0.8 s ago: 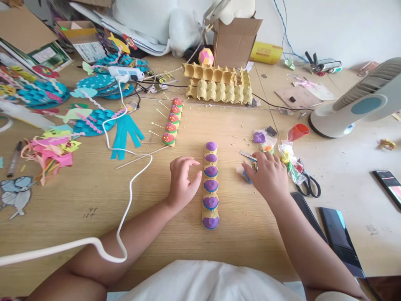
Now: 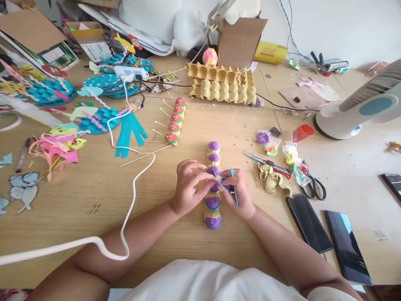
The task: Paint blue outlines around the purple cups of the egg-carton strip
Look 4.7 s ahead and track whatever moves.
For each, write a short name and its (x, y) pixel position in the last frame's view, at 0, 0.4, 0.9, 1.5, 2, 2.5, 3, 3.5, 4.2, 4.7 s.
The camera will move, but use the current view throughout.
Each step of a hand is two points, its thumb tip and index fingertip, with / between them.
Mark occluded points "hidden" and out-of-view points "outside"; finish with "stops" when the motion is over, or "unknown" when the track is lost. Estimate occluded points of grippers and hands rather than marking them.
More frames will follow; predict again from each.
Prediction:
thin blue sculpting tool: (234, 186) (233, 186) (231, 186) (231, 187) (231, 187) (231, 188) (231, 190) (231, 191) (231, 181) (239, 170)
left hand: (212, 180)/(212, 177) (213, 181)/(212, 181) (213, 181)/(211, 183) (212, 181)/(211, 181) (213, 181)/(211, 183) (212, 183)/(213, 185) (210, 185)/(215, 185) (213, 185)/(214, 188) (212, 190)/(216, 193) (209, 180)/(208, 186)
right hand: (220, 186)/(222, 186) (218, 187)/(220, 187) (216, 188)/(219, 188) (216, 188)/(219, 188) (217, 189)/(219, 188) (217, 190)/(218, 189) (221, 189)/(219, 191) (219, 194)/(219, 193) (222, 192)/(221, 196) (218, 192)/(222, 172)

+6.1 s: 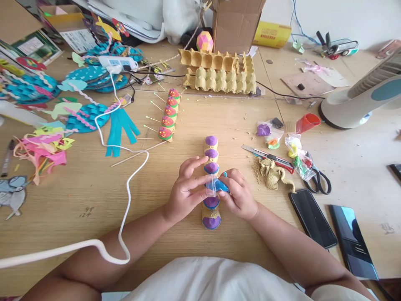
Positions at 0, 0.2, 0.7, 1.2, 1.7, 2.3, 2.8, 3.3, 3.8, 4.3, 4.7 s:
thin blue sculpting tool: (225, 175) (222, 176) (222, 171) (216, 178) (219, 176) (228, 170) (233, 169) stops
small piece of blue clay: hidden hidden hidden hidden hidden (201, 172) (195, 176) (201, 179) (205, 185) (199, 179) (205, 180)
left hand: (212, 190)/(216, 179) (211, 190)/(214, 183) (211, 191)/(212, 189) (214, 193)/(216, 188) (210, 188)/(211, 188) (212, 188)/(205, 168) (206, 184)/(200, 171) (208, 185)/(206, 174) (211, 187)/(211, 178) (207, 186)/(203, 174) (211, 189)/(208, 175)
right hand: (218, 193)/(213, 181) (216, 194)/(209, 182) (220, 200)/(209, 184) (217, 203)/(213, 193) (216, 200)/(213, 190) (219, 191)/(214, 175) (219, 187)/(215, 171) (216, 186)/(214, 172) (215, 186)/(213, 172) (216, 186)/(214, 176) (215, 192)/(216, 184)

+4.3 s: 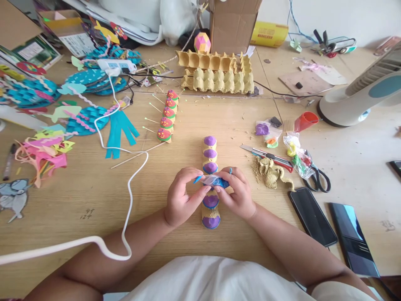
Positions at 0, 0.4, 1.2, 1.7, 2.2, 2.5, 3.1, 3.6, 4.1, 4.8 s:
small clear bag of blue clay: (216, 181) (221, 187) (224, 186) (230, 176) (230, 161) stops
thin blue sculpting tool: (231, 171) (230, 171) (229, 173) (242, 159) (243, 167) (234, 174) (232, 172) (223, 178) (220, 179) (224, 178)
small piece of blue clay: (197, 179) (203, 180) (204, 175) (203, 166) (211, 173) (217, 181) (221, 181) (216, 191) (217, 190) (214, 190)
left hand: (206, 186)/(201, 174) (210, 189)/(207, 174) (213, 189)/(208, 172) (199, 179)/(203, 164) (179, 177)/(210, 171) (187, 189)/(217, 179) (211, 188)/(215, 178) (214, 191)/(218, 187) (213, 193)/(220, 185) (211, 189)/(213, 187)
right hand: (215, 186)/(213, 176) (214, 191)/(215, 184) (219, 185)/(217, 188) (231, 168)/(230, 175) (221, 176)/(223, 160) (214, 186)/(214, 175) (221, 183)/(214, 180) (213, 197)/(211, 189) (216, 193)/(214, 194) (214, 196)/(212, 187)

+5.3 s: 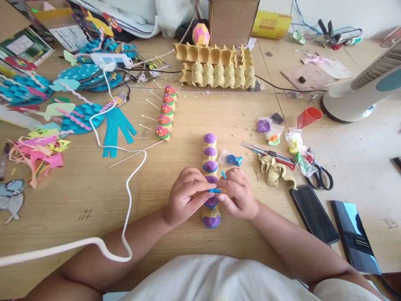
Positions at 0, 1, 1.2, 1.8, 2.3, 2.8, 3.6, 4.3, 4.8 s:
small piece of blue clay: (214, 191) (215, 191) (214, 188) (213, 185) (212, 190) (211, 183) (212, 182) (212, 184) (212, 188)
left hand: (213, 191)/(218, 188) (214, 191)/(215, 190) (212, 189)/(212, 191) (213, 185)/(215, 184) (212, 187)/(209, 191) (214, 186)/(216, 179) (211, 184)/(213, 182) (207, 182)/(209, 188) (208, 183)/(206, 193)
right hand: (217, 196)/(213, 187) (218, 196)/(213, 188) (213, 195)/(211, 184) (214, 187)/(212, 184) (214, 189)/(215, 190) (218, 182)/(216, 186) (216, 183)/(213, 183) (215, 185)/(213, 187) (216, 187)/(218, 195)

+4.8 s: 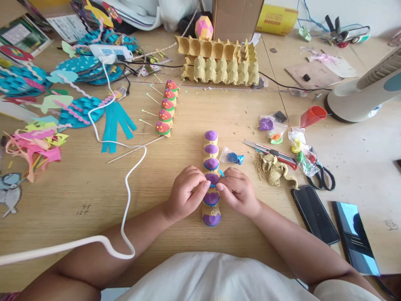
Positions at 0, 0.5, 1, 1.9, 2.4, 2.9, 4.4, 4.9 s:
thin blue sculpting tool: (222, 174) (229, 172) (226, 172) (228, 168) (230, 167) (231, 166) (230, 160) (231, 159)
small piece of blue clay: (213, 186) (213, 180) (213, 183) (212, 179) (214, 175) (216, 173) (215, 170) (212, 166)
left hand: (209, 181)/(207, 191) (210, 181)/(212, 182) (210, 181)/(210, 188) (203, 179)/(213, 183) (207, 178)/(213, 171) (207, 173)/(210, 169) (206, 169)/(209, 169) (206, 167)/(207, 168)
right hand: (217, 185)/(219, 193) (217, 181)/(214, 181) (218, 182)/(215, 186) (221, 179)/(216, 185) (219, 177)/(216, 178) (219, 174)/(216, 173) (218, 172)/(215, 169) (220, 167)/(214, 164)

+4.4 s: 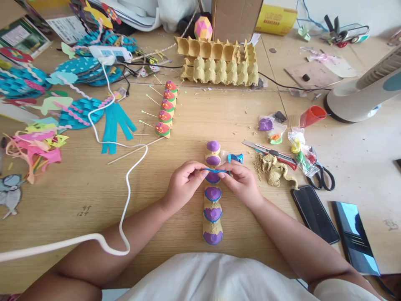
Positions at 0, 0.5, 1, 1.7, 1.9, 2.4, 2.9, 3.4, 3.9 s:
thin blue sculpting tool: (229, 161) (230, 159) (229, 158) (231, 159) (233, 159) (230, 162) (229, 171) stops
small piece of blue clay: (215, 171) (211, 166) (213, 166) (212, 166) (213, 167) (215, 175) (215, 181) (218, 183) (234, 185)
left hand: (206, 170)/(208, 170) (205, 168)/(206, 169) (206, 167)/(206, 168) (205, 166)/(205, 167) (205, 168)/(208, 164) (214, 181)/(213, 173) (213, 181)/(214, 181) (214, 184)/(214, 180) (211, 182)/(215, 177)
right hand: (218, 172)/(214, 170) (220, 168)/(214, 165) (220, 167)/(215, 165) (220, 167)/(216, 166) (221, 167)/(218, 166) (219, 177)/(216, 175) (213, 182)/(211, 172) (214, 186)/(213, 183) (221, 181)/(226, 191)

